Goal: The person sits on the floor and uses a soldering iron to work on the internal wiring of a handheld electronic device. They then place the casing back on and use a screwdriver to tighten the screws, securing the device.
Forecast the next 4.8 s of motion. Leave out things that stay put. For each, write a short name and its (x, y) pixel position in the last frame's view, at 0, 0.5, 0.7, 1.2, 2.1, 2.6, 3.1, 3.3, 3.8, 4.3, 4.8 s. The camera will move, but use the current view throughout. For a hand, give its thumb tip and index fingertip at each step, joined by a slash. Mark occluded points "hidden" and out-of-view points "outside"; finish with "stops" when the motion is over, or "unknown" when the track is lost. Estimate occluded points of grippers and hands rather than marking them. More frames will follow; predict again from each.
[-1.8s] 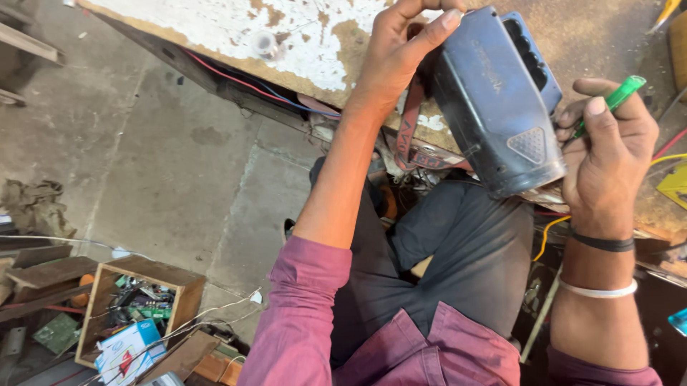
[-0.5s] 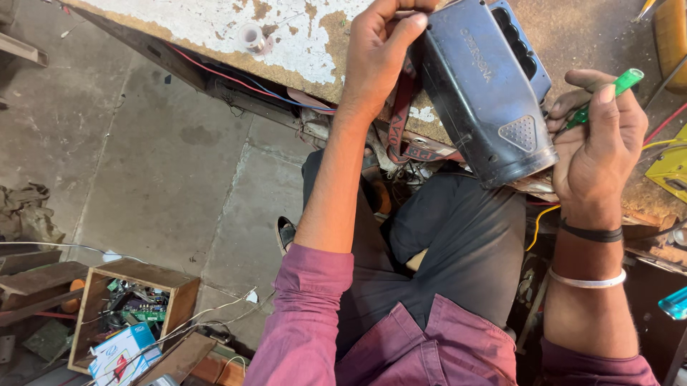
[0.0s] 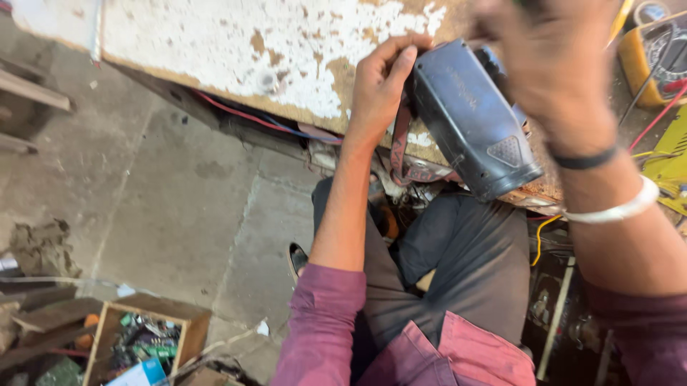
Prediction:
dark grey handheld torch with red strap: (473, 118) (460, 129) (460, 131) (457, 139) (461, 152) (455, 144) stops
green-handled screwdriver: (528, 5) (476, 16) (472, 20) (457, 22) (425, 47) (438, 35) (437, 46) (431, 47) (418, 51) (431, 41) (426, 42)
left hand: (412, 52)/(427, 46) (418, 49)/(425, 52) (417, 56)/(427, 51) (450, 74)/(446, 42) (440, 69)/(453, 49) (445, 79)/(436, 83) (437, 83)/(429, 87) (444, 81)/(435, 87) (439, 71)/(440, 73) (441, 79)/(435, 81) (443, 83)/(429, 92)
right hand: (504, 14)/(496, 21) (471, 16)/outside (454, 13)/outside (445, 36)/outside (414, 69)/outside (432, 54)/outside (423, 57)/outside (414, 59)/outside (417, 67)/outside (419, 59)/outside (415, 61)/outside

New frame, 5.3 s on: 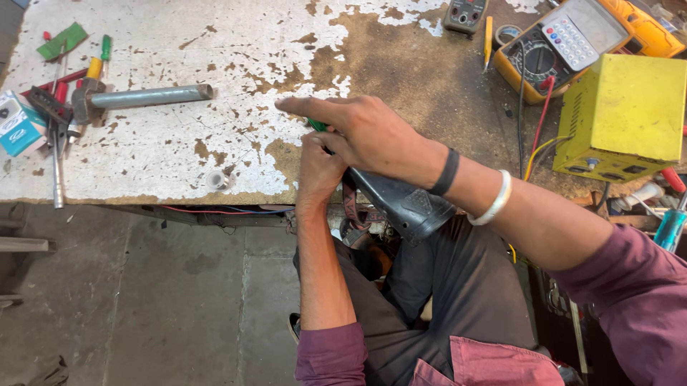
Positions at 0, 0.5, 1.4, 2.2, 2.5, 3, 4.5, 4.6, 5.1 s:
green-handled screwdriver: (319, 127) (326, 125) (329, 129) (324, 129) (333, 127) (330, 129) (327, 129) (326, 135) (325, 124)
right hand: (319, 139)/(283, 95) (321, 138)/(308, 98) (318, 144)/(301, 104) (321, 144)/(287, 87) (332, 144)/(295, 86) (323, 142)/(286, 89) (320, 144)/(291, 82) (319, 148)/(283, 87) (318, 145)/(291, 80)

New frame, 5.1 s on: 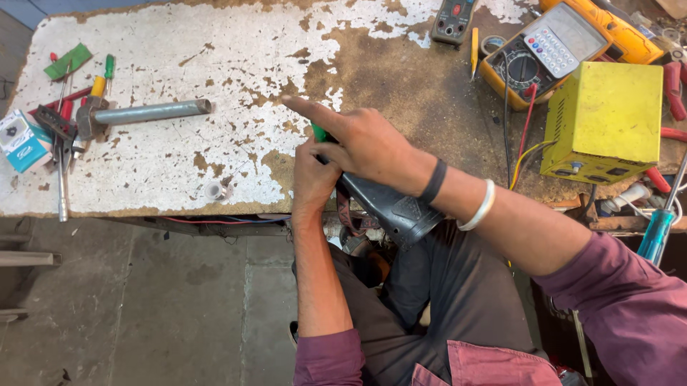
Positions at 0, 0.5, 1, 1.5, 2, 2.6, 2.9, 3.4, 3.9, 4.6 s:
green-handled screwdriver: (320, 134) (316, 135) (321, 145) (315, 138) (313, 144) (317, 134) (318, 136) (318, 136) (312, 146) (314, 138)
right hand: (314, 154)/(287, 94) (312, 152)/(302, 111) (313, 155)/(296, 121) (319, 151)/(282, 101) (316, 154)/(273, 105) (312, 149)/(316, 123) (312, 154)/(287, 108) (315, 152)/(288, 101) (315, 161)/(273, 106) (306, 153)/(279, 100)

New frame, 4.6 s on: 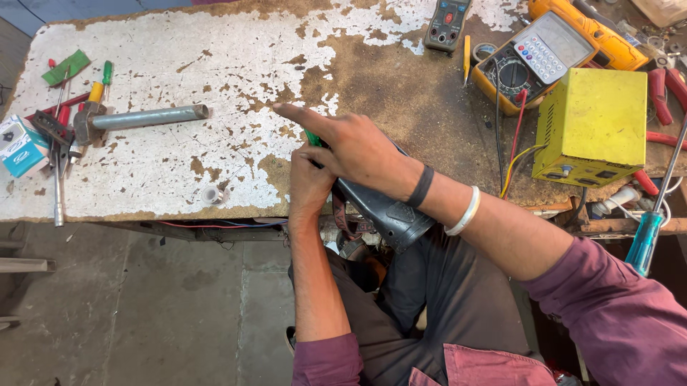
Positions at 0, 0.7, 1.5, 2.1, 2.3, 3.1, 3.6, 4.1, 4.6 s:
left hand: (348, 155)/(343, 152) (346, 154)/(341, 151) (326, 131)/(316, 127) (314, 78)/(329, 106) (322, 85)/(326, 129) (325, 99)/(313, 146) (314, 97)/(320, 134) (317, 113)/(305, 152) (323, 105)/(324, 148)
right hand: (306, 155)/(280, 101) (302, 154)/(293, 111) (312, 154)/(316, 147) (318, 165)/(321, 155) (315, 164)/(318, 150) (316, 162)/(319, 147) (321, 164)/(324, 152) (312, 165)/(317, 146) (319, 162)/(323, 144)

